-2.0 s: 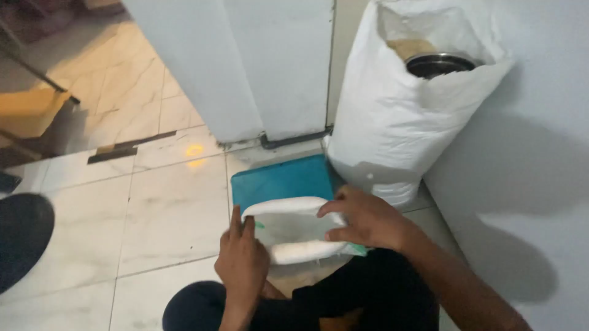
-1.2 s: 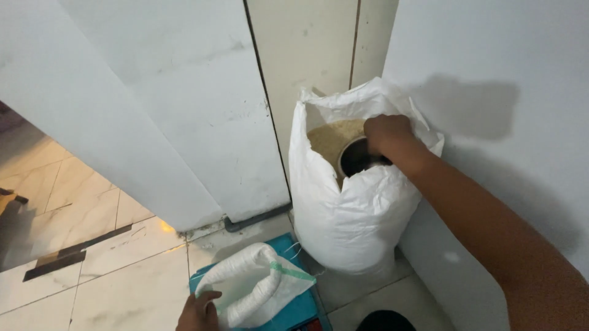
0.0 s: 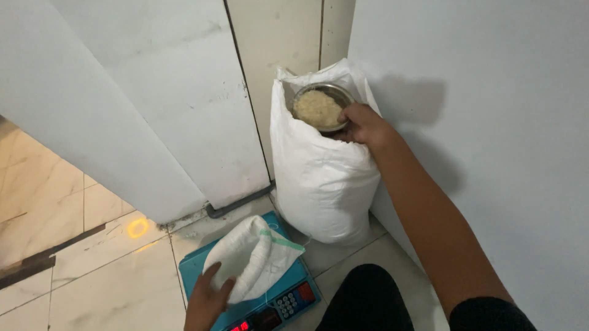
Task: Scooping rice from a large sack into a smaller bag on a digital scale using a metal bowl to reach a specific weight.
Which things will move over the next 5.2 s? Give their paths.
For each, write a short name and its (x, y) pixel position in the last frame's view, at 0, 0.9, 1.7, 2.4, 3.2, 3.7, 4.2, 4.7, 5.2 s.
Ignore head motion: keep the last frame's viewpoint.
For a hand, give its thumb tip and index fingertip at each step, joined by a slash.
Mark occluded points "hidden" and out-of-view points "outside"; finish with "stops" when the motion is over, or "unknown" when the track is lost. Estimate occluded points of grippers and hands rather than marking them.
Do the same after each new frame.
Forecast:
metal bowl: (323, 109) hidden (253, 234) (249, 236) (241, 238) (236, 238) (240, 244) (235, 238) (231, 236)
small white woven bag with green stripe: (251, 259) (229, 258) (220, 268) stops
left hand: (233, 273)/(219, 263) (234, 286)/(209, 247) (237, 283)/(221, 248) (241, 285)/(223, 249) (243, 287)/(223, 249) (237, 280)/(224, 248) (243, 286)/(225, 247) stops

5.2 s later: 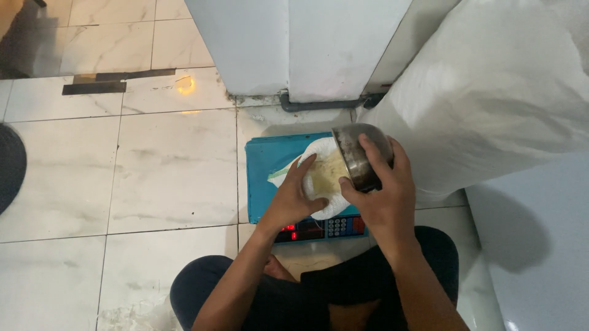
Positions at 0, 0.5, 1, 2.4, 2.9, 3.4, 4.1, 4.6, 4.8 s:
metal bowl: (362, 156) (405, 167) (349, 156) outside (504, 32) (487, 66) outside outside (443, 181)
small white woven bag with green stripe: (318, 179) (331, 186) (317, 189) (333, 186) (333, 186) (333, 186) (333, 186) (333, 186) (322, 187)
left hand: (328, 203)/(315, 154) (317, 190)/(312, 162) (301, 170)/(305, 171) outside (580, 154)/(555, 148) (574, 152)/outside (267, 195)/(266, 194) (287, 175)/(293, 165) (284, 180)/(294, 172)
right hand: (341, 175)/(363, 131) (392, 186)/(445, 134) (373, 139)/(374, 135) outside (527, 24)/(532, 13) (508, 71)/(508, 61) outside outside (501, 182)/(434, 143)

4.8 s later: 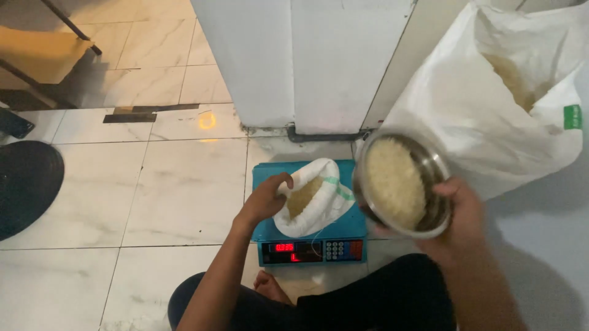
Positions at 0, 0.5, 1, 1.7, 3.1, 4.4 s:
metal bowl: (401, 184) (365, 203) (362, 197) (370, 198) (352, 182) (342, 176)
left hand: (281, 194)/(291, 188) (294, 203)/(298, 163) (289, 197)/(292, 175) (308, 209)/(295, 171) (323, 221)/(299, 170) (319, 219)/(297, 173)
right hand: (442, 182)/(396, 155) (388, 216)/(382, 192) (379, 220)/(372, 190) (377, 218)/(387, 183) (349, 207)/(380, 160) (335, 204)/(358, 150)

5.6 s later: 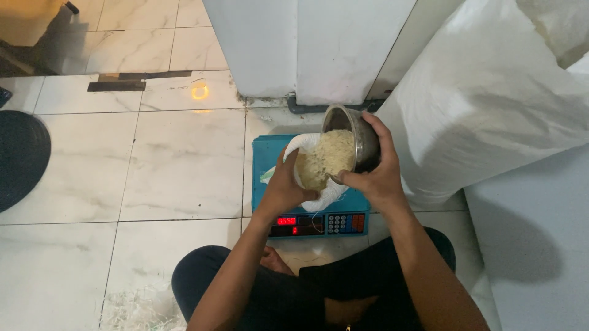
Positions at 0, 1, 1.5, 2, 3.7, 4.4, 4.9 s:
metal bowl: (351, 144) (343, 140) outside (504, 36) outside (376, 166) (364, 161)
small white woven bag with green stripe: (313, 173) (311, 173) (310, 176) (308, 182) (308, 182) (305, 182) (310, 178)
left hand: (321, 195)/(299, 148) (297, 180)/(295, 145) (285, 186)/(295, 151) (324, 171)/(355, 151) (276, 266)/(269, 231) (293, 192)/(298, 173) (305, 193)/(301, 156)
right hand: (337, 177)/(363, 114) (341, 180)/(332, 131) outside (506, 44)/(526, 7) outside (394, 183)/(405, 152) (367, 180)/(395, 144)

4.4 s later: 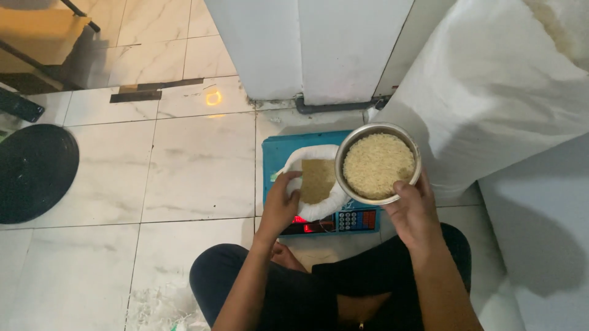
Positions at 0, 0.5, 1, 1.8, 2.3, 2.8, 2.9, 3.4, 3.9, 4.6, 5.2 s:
metal bowl: (378, 164) (365, 159) (362, 156) (358, 152) (357, 149) (358, 146) (357, 146) (354, 146) (351, 147) (336, 147) (389, 149)
left hand: (298, 192)/(303, 173) (308, 192)/(305, 156) (307, 192)/(303, 156) (310, 192)/(305, 157) (309, 192)/(304, 156) (310, 192)/(306, 157) (311, 192)/(306, 156) (309, 192)/(305, 157) (311, 191)/(306, 157) (303, 184)/(302, 159) (293, 190)/(299, 159)
right hand: (395, 180)/(407, 149) (369, 178)/(396, 141) (364, 175)/(389, 134) (360, 170)/(383, 128) (360, 170)/(381, 124) (360, 169)/(381, 123) (360, 168)/(380, 123) (358, 169)/(376, 121) (352, 173)/(368, 124) (338, 177)/(334, 137) (381, 178)/(403, 134)

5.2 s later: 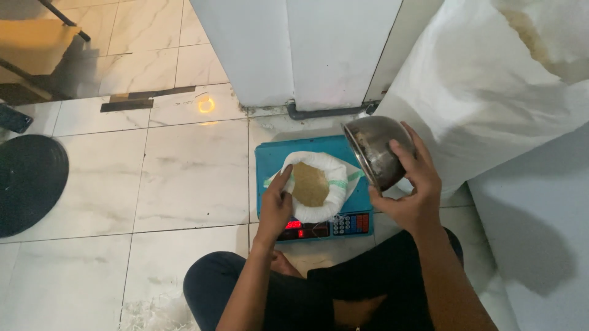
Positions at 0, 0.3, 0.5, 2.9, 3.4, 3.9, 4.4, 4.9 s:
metal bowl: (379, 153) (475, 150) outside hidden (370, 171) (386, 164) (378, 179) (377, 171)
left hand: (286, 195)/(292, 164) (289, 189)/(287, 161) (297, 187)/(311, 162) (300, 212)/(297, 188) (290, 186)/(301, 158) (306, 195)/(298, 162) (275, 195)/(272, 174) (289, 192)/(283, 167)
right hand: (372, 181)/(392, 138) (452, 192)/(526, 165) outside unknown

